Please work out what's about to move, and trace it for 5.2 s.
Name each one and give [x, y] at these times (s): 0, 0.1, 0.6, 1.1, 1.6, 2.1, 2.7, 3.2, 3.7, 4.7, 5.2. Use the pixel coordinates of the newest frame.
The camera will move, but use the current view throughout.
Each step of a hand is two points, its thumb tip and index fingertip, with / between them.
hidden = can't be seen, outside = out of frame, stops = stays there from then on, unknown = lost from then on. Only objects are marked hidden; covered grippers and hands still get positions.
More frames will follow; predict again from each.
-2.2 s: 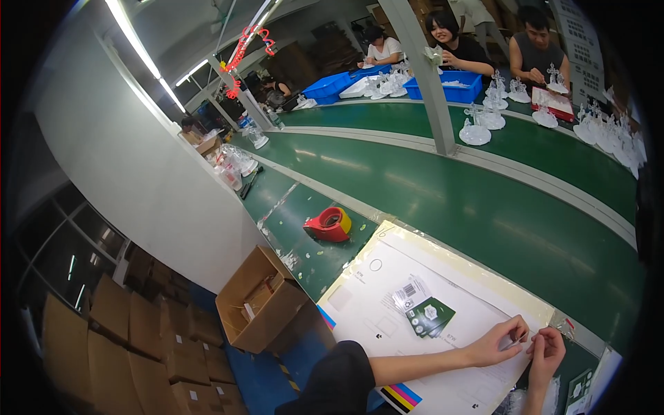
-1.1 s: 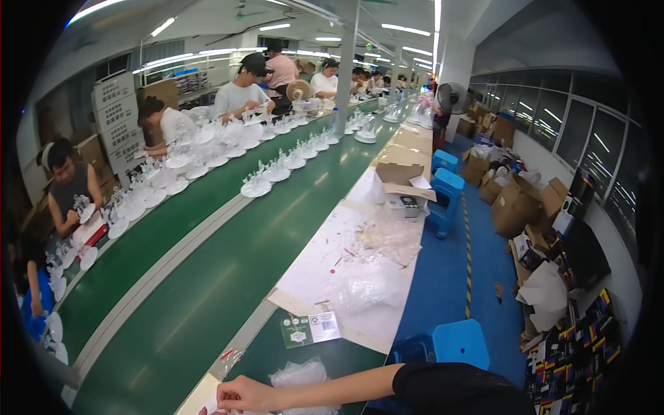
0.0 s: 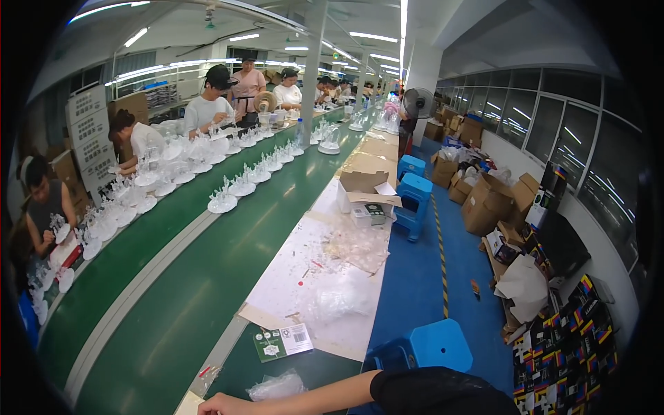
right hand: outside outside outside outside outside outside outside outside outside [216, 408]/[216, 409] [219, 411]/[219, 410]

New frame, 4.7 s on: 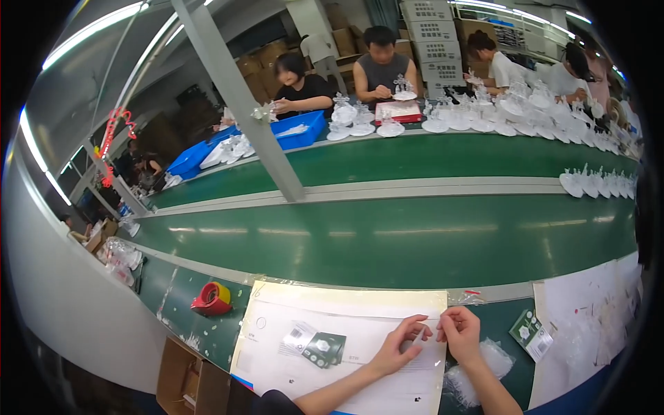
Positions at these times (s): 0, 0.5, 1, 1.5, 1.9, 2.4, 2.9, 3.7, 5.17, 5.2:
green and white hang tag with clear plastic fastener: [432, 336] [425, 331] [423, 334] [433, 329] [424, 328] [412, 331] stops
right hand: [444, 318]/[442, 318] [440, 321]/[441, 320] [432, 328]/[435, 322] [444, 316]/[444, 317] [438, 321]/[438, 318] [430, 324]/[429, 317] [427, 326]/[425, 320] [430, 323]/[428, 320] stops

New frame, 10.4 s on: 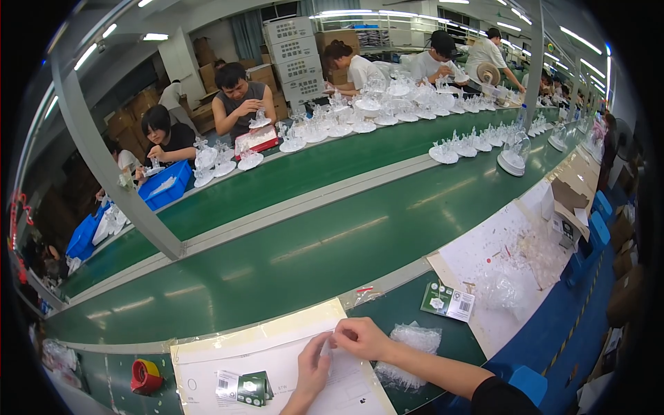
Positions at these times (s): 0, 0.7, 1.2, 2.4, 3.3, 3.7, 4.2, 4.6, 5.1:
green and white hang tag with clear plastic fastener: [327, 353] [331, 349] [330, 349] [329, 352] [328, 355] [328, 357] [327, 357] [326, 357] [322, 337]
left hand: [331, 353]/[328, 333] [337, 359]/[331, 334] [338, 359]/[330, 333] [331, 356]/[329, 332] [322, 352]/[328, 333] [323, 351]/[327, 334] [322, 352]/[328, 333] [322, 351]/[324, 332] [323, 344]/[314, 329]
right hand: [335, 337]/[338, 338] [340, 328]/[342, 327] [340, 326]/[337, 324] [337, 329]/[335, 325] [335, 334]/[332, 330] [335, 336]/[335, 336] [336, 332]/[334, 332] [338, 328]/[333, 325] [346, 311]/[341, 310]

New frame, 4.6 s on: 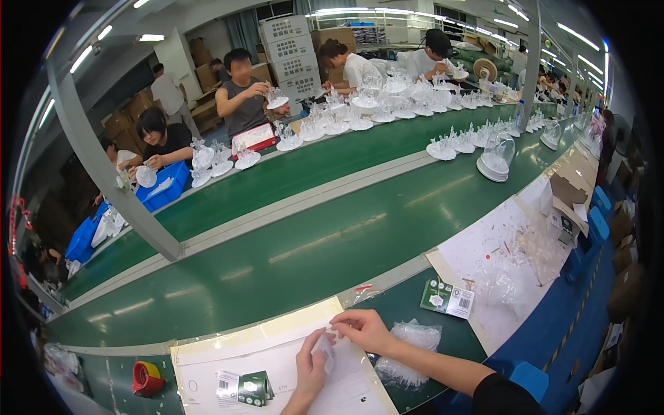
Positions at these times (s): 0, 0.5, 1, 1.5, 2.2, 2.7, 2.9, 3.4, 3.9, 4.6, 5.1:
green and white hang tag with clear plastic fastener: [326, 355] [321, 335] [342, 330] [324, 332] [339, 355] [343, 360] [321, 371] [331, 377] stops
left hand: [321, 349]/[323, 330] [322, 342]/[313, 327] [307, 343]/[303, 327] [302, 344]/[305, 330] [326, 348]/[321, 334] [323, 354]/[324, 345] [315, 354]/[318, 345] [325, 348]/[326, 352] [324, 347]/[327, 351] [323, 347]/[327, 355] [325, 348]/[327, 356]
right hand: [337, 326]/[332, 323] [345, 309]/[340, 308] [352, 301]/[351, 311] [347, 311]/[343, 314] [335, 328]/[330, 326] [333, 338]/[327, 338] [334, 341]/[327, 340] [333, 339]/[329, 337] [332, 340]/[330, 338] [334, 344]/[334, 342] [338, 348]/[339, 344]

